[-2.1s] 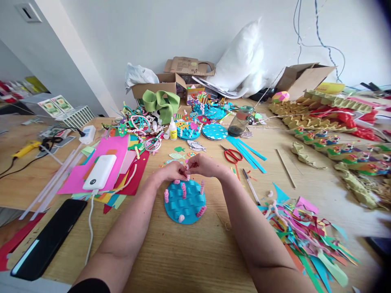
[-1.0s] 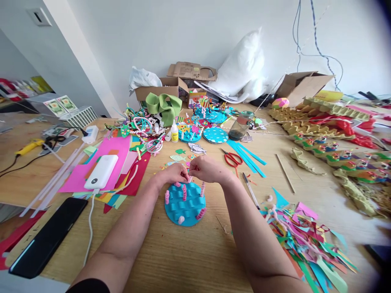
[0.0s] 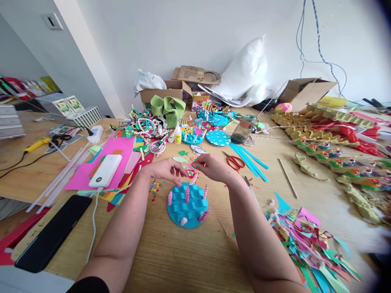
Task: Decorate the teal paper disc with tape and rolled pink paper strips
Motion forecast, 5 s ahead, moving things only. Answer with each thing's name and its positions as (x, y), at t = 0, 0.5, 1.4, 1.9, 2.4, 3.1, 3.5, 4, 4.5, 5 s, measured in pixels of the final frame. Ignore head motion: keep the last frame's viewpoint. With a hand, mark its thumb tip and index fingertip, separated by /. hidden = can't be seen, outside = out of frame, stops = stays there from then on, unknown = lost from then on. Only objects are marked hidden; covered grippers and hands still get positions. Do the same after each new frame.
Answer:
left hand: (182, 186)/(187, 178) (179, 177)/(181, 176) (180, 169)/(182, 159) (178, 221)/(169, 204) (166, 215)/(170, 195) (173, 201)/(183, 191) (177, 195)/(186, 186) (183, 194)/(187, 185) (187, 198)/(189, 193) (185, 191)/(190, 190)
right hand: (193, 166)/(195, 171) (194, 169)/(195, 174) (200, 165)/(199, 168) (210, 173)/(204, 172) (205, 180)/(200, 180) (193, 189)/(191, 184) (193, 187)/(190, 187) (194, 189)/(191, 188) stops

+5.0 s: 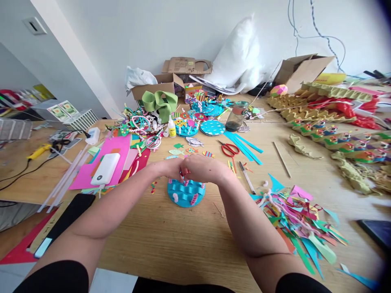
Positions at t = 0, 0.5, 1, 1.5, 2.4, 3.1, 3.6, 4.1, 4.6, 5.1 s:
left hand: (180, 181)/(186, 179) (180, 184)/(184, 186) (178, 182)/(182, 181) (189, 184)/(188, 178) (181, 179)/(182, 183) stops

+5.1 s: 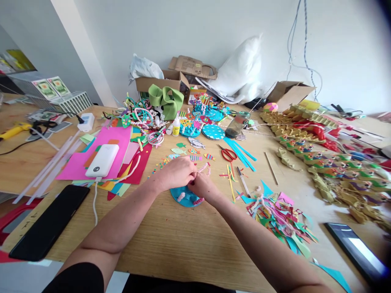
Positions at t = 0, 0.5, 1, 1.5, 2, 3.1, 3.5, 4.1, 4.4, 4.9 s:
left hand: (191, 175)/(192, 180) (194, 174)/(192, 175) (186, 162)/(187, 161) (183, 159)/(186, 159) (181, 157)/(183, 156) (191, 161)/(190, 154) (193, 163)/(193, 159) (206, 164)/(207, 164) (203, 165)/(204, 164) (200, 163)/(203, 167)
right hand: (191, 182)/(189, 183) (214, 172)/(210, 171) (207, 187)/(208, 187) (208, 187)/(208, 188) (208, 186)/(207, 190) (207, 164)/(206, 163) (202, 163)/(202, 165) (200, 164)/(207, 168) (203, 165)/(203, 168) (204, 168)/(201, 169)

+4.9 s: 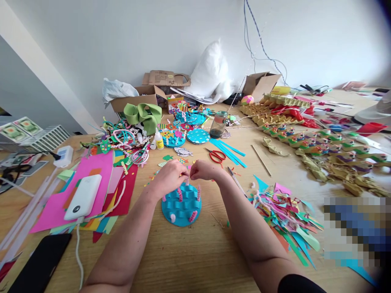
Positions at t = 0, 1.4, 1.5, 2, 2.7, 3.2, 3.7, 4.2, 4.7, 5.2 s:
left hand: (186, 176)/(189, 180) (184, 175)/(194, 169) (185, 177)/(193, 172) (181, 171)/(185, 171) (176, 176)/(176, 176) (172, 175)/(173, 176) (169, 184)/(168, 184) (162, 194)/(163, 196) (157, 192)/(163, 196) (156, 190)/(161, 189)
right hand: (193, 179)/(191, 180) (189, 185)/(188, 183) (190, 184)/(189, 182) (193, 180)/(193, 179) (191, 176)/(192, 180) (189, 177)/(195, 179) (188, 170)/(191, 173) (178, 190)/(180, 192) (183, 189)/(184, 192) (182, 188)/(189, 190)

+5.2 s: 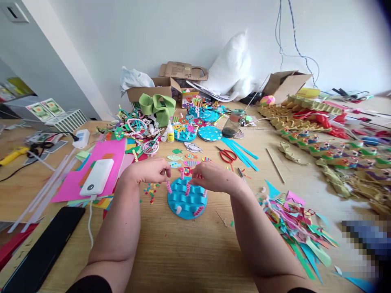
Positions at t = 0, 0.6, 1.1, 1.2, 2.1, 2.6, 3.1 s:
teal paper disc with pink rolled strips: (187, 198) (187, 198) (187, 198) (187, 198) (186, 197) (199, 186) (217, 153)
left hand: (165, 180)/(169, 180) (170, 172)/(171, 165) (152, 175)/(164, 162) unknown
right hand: (191, 181)/(197, 185) (222, 162)/(219, 161) (204, 219)/(209, 197) (201, 220)/(207, 196) (199, 216)/(201, 191) (219, 188)/(218, 179) (230, 158)/(231, 153)

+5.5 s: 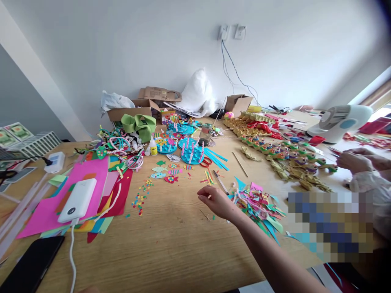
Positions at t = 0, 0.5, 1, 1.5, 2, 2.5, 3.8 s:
right hand: (200, 196)/(197, 197) (196, 200)/(193, 200) (200, 207)/(198, 201) (205, 216)/(207, 202) (209, 216)/(209, 209) (191, 179)/(192, 185) (180, 168)/(181, 168)

